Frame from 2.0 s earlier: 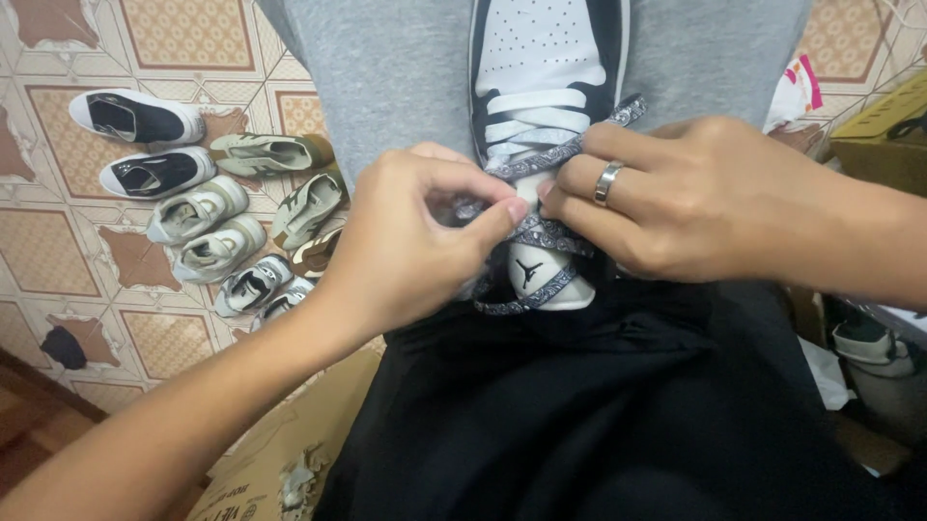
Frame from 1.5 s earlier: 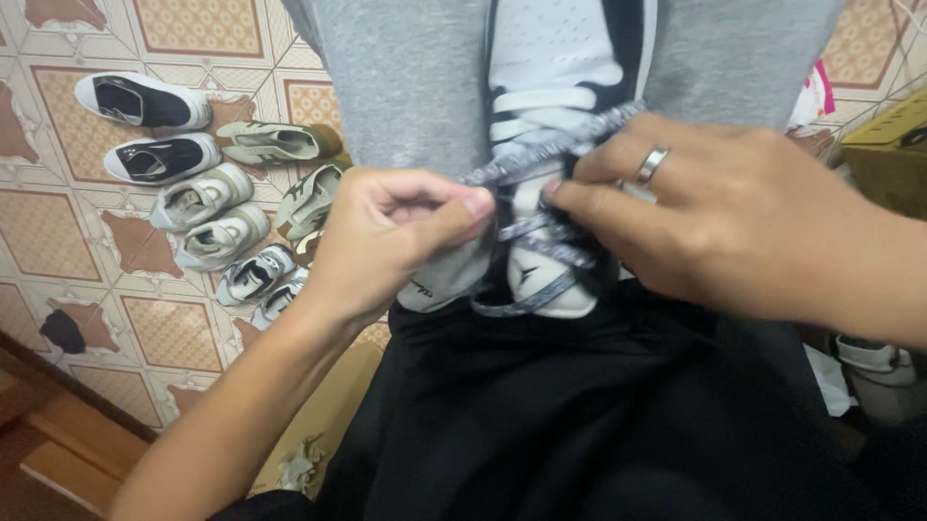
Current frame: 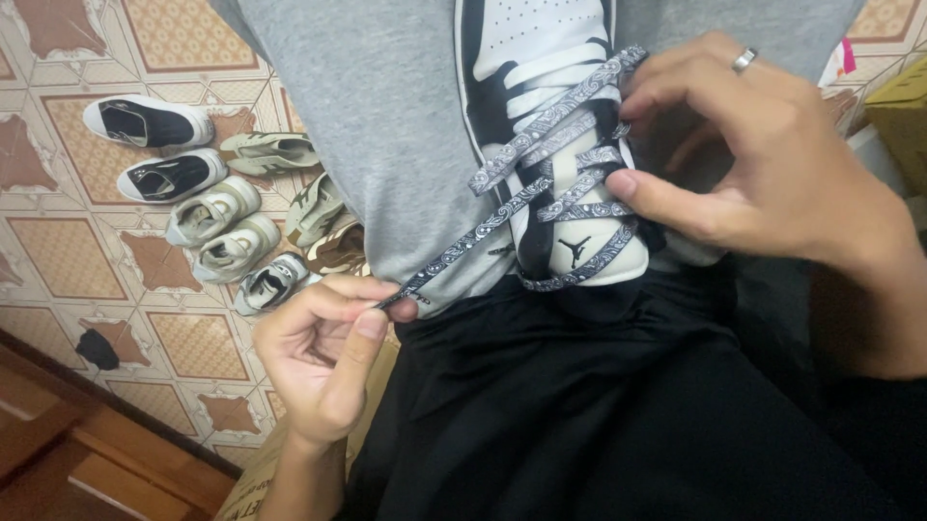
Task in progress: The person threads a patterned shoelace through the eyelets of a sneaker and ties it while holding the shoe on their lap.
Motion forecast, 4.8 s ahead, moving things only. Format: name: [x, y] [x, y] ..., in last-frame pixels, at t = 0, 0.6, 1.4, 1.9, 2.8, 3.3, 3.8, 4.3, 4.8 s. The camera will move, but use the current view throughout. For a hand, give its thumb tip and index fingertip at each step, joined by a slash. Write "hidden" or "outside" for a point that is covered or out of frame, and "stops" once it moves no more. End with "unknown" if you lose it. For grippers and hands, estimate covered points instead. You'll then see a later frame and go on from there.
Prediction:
black and white sneaker: [558, 152] [543, 144] [558, 154] [565, 156] [551, 142] [564, 108] [558, 101] [582, 114] [564, 125]
patterned shoelace: [539, 181] [534, 180] [551, 194] [572, 173] [554, 163] [553, 140] [543, 139] [566, 114] [522, 126]
left hand: [376, 313]/[379, 325] [395, 326]/[393, 338] [481, 226]/[437, 181] [550, 197]/[547, 217] [508, 222]/[521, 237] [452, 293]/[476, 318] [456, 284]/[472, 305] [504, 231]/[528, 258] [352, 299]/[387, 342]
right hand: [614, 188]/[632, 116] [618, 187]/[617, 137] [598, 188]/[612, 170] [621, 182]/[626, 124] [624, 0]/[619, 8] outside outside outside outside

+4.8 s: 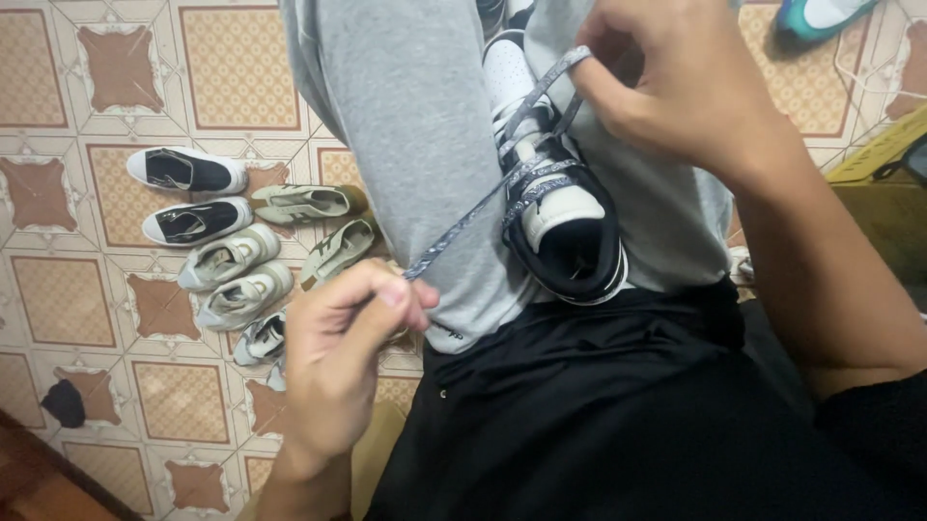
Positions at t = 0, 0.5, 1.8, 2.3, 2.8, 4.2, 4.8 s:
black and white sneaker: [550, 174] [545, 174] [541, 183] [538, 167] [543, 155] [541, 160] [549, 158]
patterned shoelace: [521, 174] [502, 178] [463, 230] [478, 237] [495, 246] [457, 204] [453, 252]
left hand: [395, 286]/[415, 327] [287, 303]/[306, 340] unknown
right hand: [580, 59]/[589, 69] [584, 86]/[582, 82] [536, 173]/[530, 162] [552, 284]/[587, 249] [557, 241]/[577, 233] [562, 208]/[536, 166] [532, 211]/[522, 202]

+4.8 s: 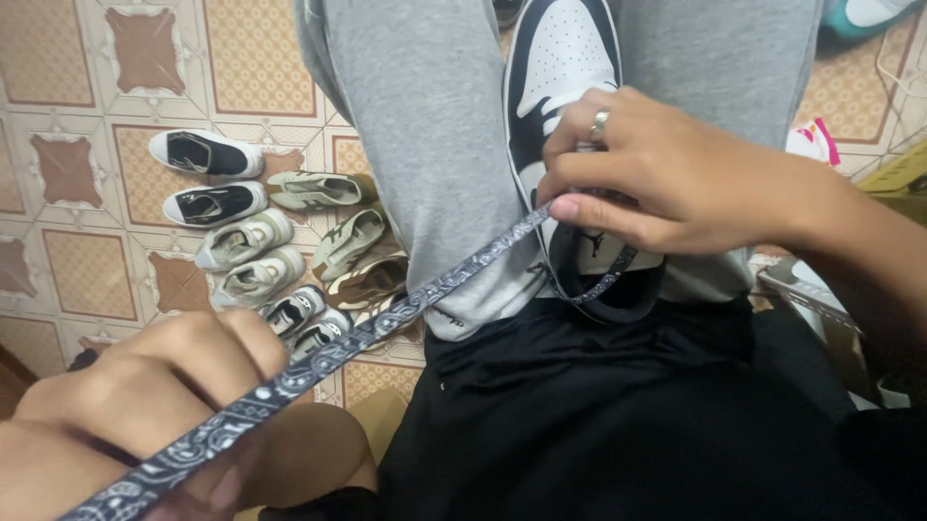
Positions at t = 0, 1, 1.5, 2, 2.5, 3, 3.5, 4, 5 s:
black and white sneaker: [582, 159] [598, 160] [605, 158] [593, 156] [585, 150] [583, 155] [585, 152] [611, 127] [584, 189]
patterned shoelace: [478, 260] [620, 146] [625, 147] [605, 146] [600, 140] [592, 137] [591, 141] [615, 111] [556, 144]
left hand: [187, 517]/[163, 510] [541, 170]/[540, 149] [548, 185]/[546, 172] [549, 147]/[529, 172] [550, 167]/[532, 168] [547, 163]/[533, 171] [546, 163]/[534, 174] [564, 145]/[541, 168] [528, 191]/[518, 205]
right hand: [561, 216]/[550, 205] [822, 5]/[790, 39] outside/[779, 21] [687, 41]/outside [582, 193]/[590, 169] [593, 180]/[586, 169] [592, 185]/[576, 172] [604, 174]/[577, 161] [578, 200]/[582, 202]

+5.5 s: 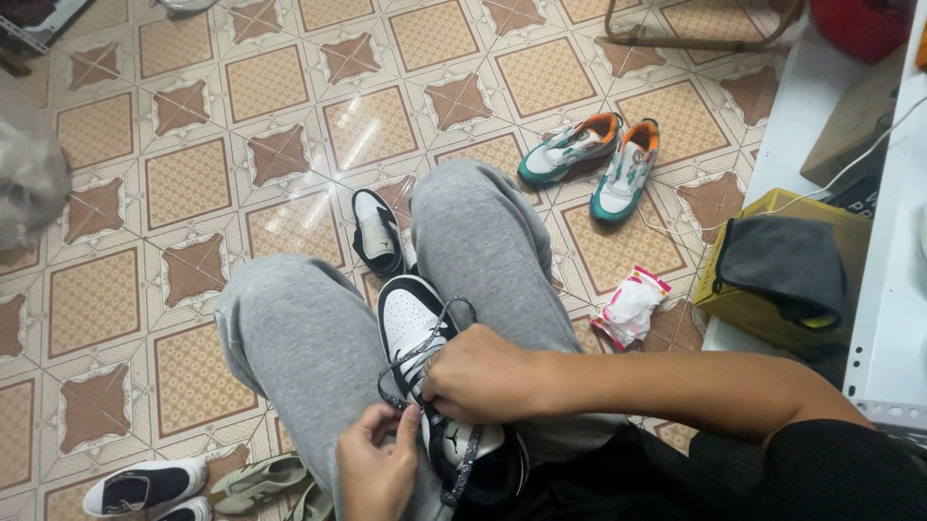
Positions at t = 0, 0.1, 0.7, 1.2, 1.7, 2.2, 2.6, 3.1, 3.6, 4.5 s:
black and white sneaker: [442, 394] [440, 396] [447, 395] [444, 407] [456, 410] [455, 413] [458, 421] [441, 401] [442, 397] [431, 389]
left hand: [413, 407]/[409, 426] [415, 408]/[412, 428] [429, 407]/[430, 432] [417, 400]/[421, 427] [419, 402]/[421, 430] [420, 403]/[421, 431] [418, 397]/[418, 425] [412, 408]/[407, 402] [428, 418]/[385, 378] [422, 409]/[390, 375]
right hand: [440, 399]/[447, 400] [439, 401]/[447, 399] [456, 404]/[452, 402] [459, 390]/[460, 396] [448, 403]/[436, 402] [460, 402]/[460, 402] [473, 401]/[460, 396] [437, 413]/[441, 401] [446, 400]/[448, 402] [482, 376]/[481, 384]

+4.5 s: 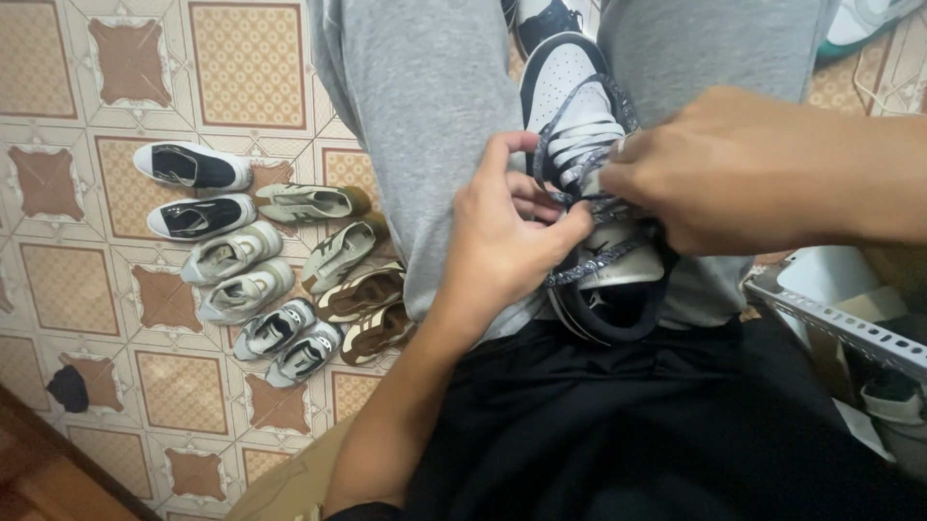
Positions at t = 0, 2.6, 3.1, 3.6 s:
black and white sneaker: [594, 188] [589, 182] [580, 201] [562, 216]
patterned shoelace: [582, 166] [637, 183] [642, 194] [574, 173]
left hand: [587, 210]/[545, 148] [576, 188]/[570, 180] [598, 202]/[603, 202] [544, 151]/[527, 175]

